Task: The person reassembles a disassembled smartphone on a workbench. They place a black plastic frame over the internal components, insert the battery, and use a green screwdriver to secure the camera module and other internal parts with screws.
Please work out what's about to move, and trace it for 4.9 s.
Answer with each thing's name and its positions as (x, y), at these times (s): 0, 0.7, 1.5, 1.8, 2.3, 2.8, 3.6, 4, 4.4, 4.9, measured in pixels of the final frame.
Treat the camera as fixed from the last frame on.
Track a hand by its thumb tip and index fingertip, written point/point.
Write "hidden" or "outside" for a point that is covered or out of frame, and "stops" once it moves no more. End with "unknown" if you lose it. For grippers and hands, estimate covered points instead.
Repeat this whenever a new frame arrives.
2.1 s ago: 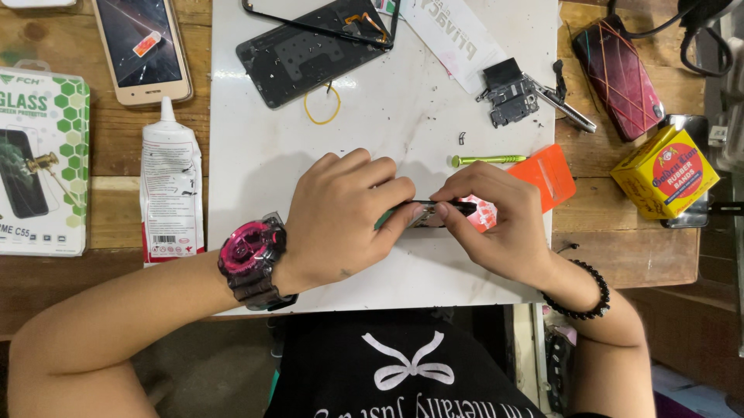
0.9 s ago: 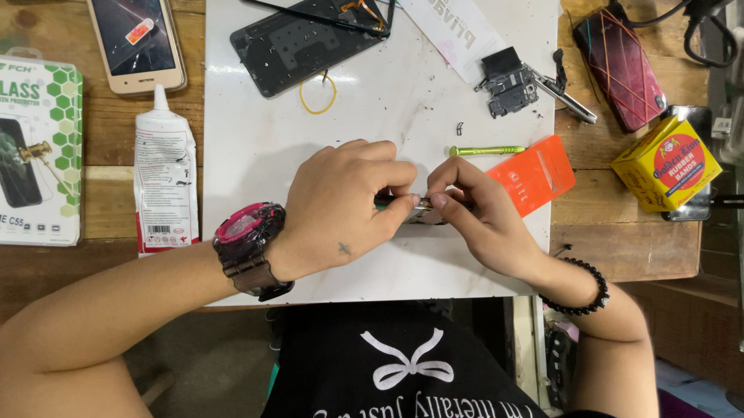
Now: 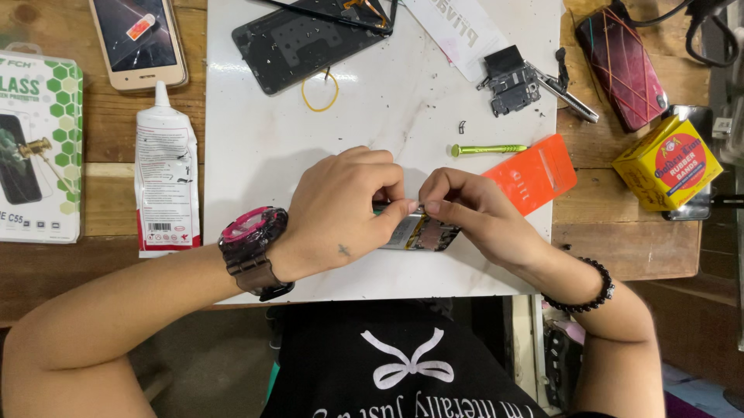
opened smartphone with exposed battery: (401, 228) (407, 202) (407, 199) (408, 198) (411, 204) (410, 203) (414, 199) stops
left hand: (411, 204)/(387, 209) (419, 202)/(395, 206) (419, 200)/(394, 201) (422, 204)/(392, 201) (425, 207)/(394, 207) (428, 206)/(396, 208) (430, 205)/(403, 204) (413, 212)/(434, 197) (407, 209)/(430, 200) (411, 208)/(429, 201)
right hand: (430, 206)/(433, 213) (443, 201)/(449, 207) (442, 201)/(445, 196) (440, 201)/(446, 196) (443, 208)/(445, 208) (441, 206)/(446, 209) (444, 204)/(454, 207) (449, 196)/(459, 200) stops

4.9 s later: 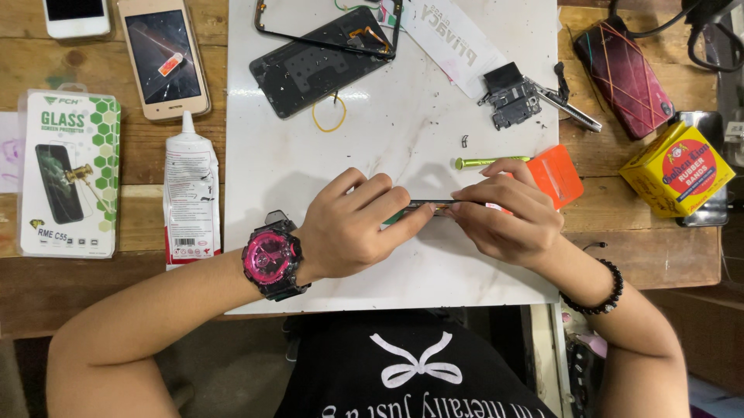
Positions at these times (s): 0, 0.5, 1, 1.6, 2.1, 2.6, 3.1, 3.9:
opened smartphone with exposed battery: (414, 206) (411, 204) (414, 206) (413, 203) (415, 205) (420, 201) (418, 197) (399, 188)
left hand: (410, 216)/(426, 208) (410, 216)/(424, 208) (415, 219)/(428, 211) (410, 216)/(428, 204) (413, 215)/(427, 206) (414, 206)/(428, 196) (408, 203)/(425, 191) (407, 172)/(413, 153)
right hand: (446, 208)/(457, 207) (452, 209)/(453, 195) (455, 215)/(452, 204) (454, 210)/(452, 202) (457, 209)/(453, 204) (454, 199)/(450, 192) (444, 198)/(441, 189) (435, 165)/(435, 154)

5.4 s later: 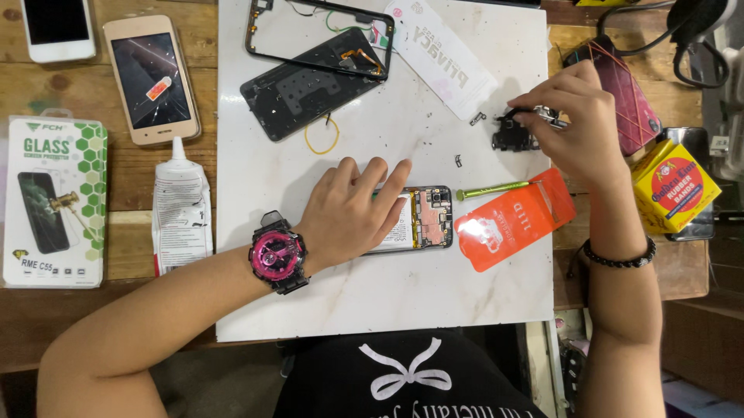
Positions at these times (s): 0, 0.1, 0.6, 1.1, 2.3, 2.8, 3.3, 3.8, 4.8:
black plastic motherboard cover: (515, 131) (517, 129) (508, 147) (441, 197) (432, 215) (424, 222) (422, 219) (422, 215) (419, 213)
left hand: (398, 202)/(405, 162) (397, 202)/(406, 162) (405, 212)/(406, 164) (427, 251)/(429, 158) (427, 275)/(428, 181) (409, 258)/(435, 211) (406, 257)/(430, 220) (409, 251)/(429, 216) (394, 233)/(410, 205)
right hand: (520, 119)/(517, 105) (533, 113)/(528, 103) (534, 117)/(536, 116) (470, 183)/(474, 182) (453, 235)/(461, 175) (437, 233)/(435, 197) (471, 189)/(469, 176) (460, 211)/(451, 200) (463, 231)/(443, 218)

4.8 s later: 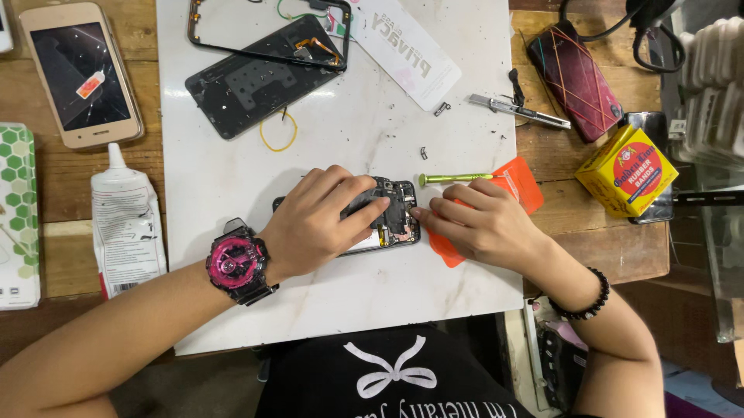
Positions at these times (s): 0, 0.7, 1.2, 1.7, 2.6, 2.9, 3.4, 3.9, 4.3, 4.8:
opened smartphone with exposed battery: (351, 221) (343, 221) (337, 220) (340, 216) (345, 214) (347, 216) (347, 216) (343, 219) (343, 216) (335, 222)
left hand: (368, 229)/(382, 200) (367, 224)/(382, 202) (387, 215)/(376, 205) (373, 222)/(381, 206) (369, 229)/(374, 208) (369, 229)/(371, 220) (366, 236)/(366, 228) (367, 232)/(378, 221) (360, 232)/(384, 215) (369, 258)/(388, 221)
right hand: (438, 223)/(417, 211) (443, 218)/(416, 214) (460, 214)/(442, 204) (453, 216)/(435, 207) (411, 233)/(404, 180) (409, 235)/(402, 180) (409, 235)/(400, 199) (410, 236)/(400, 201) (414, 228)/(408, 186) (432, 205)/(407, 191)

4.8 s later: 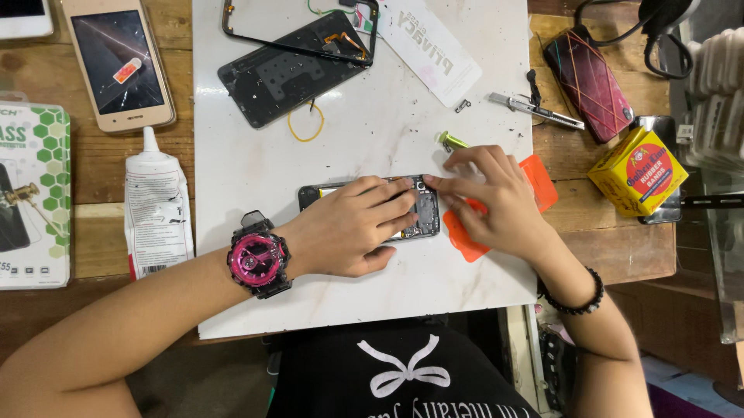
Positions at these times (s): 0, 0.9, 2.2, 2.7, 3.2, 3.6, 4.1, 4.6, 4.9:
green screwdriver: (456, 144) (456, 144) (537, 76) (484, 43) (484, 46) (485, 47) (485, 47) (512, 58) (499, 114)
right hand: (453, 200)/(430, 185) (478, 200)/(448, 187) (516, 101)/(531, 61) (472, 56)/(525, 8) (469, 60)/(518, 11) (471, 58)/(519, 11) (473, 59)/(519, 12) (491, 75)/(547, 22) (483, 135)/(529, 82)

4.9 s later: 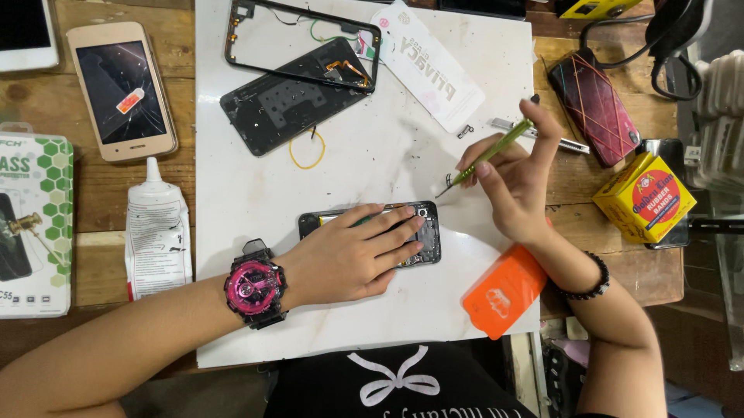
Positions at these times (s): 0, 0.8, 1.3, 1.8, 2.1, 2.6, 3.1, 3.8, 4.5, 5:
green screwdriver: (492, 151) (487, 165) (488, 167) (487, 165) (485, 165) (485, 165) (477, 190) (460, 191) (475, 189) (469, 195)
right hand: (479, 163)/(523, 113) (478, 177)/(515, 128) (478, 177)/(515, 130) (478, 176)/(516, 125) (475, 176)/(513, 129) (474, 177)/(512, 127) (456, 197)/(503, 169) (448, 199)/(467, 166) (443, 195)/(483, 153) (454, 211)/(471, 172)

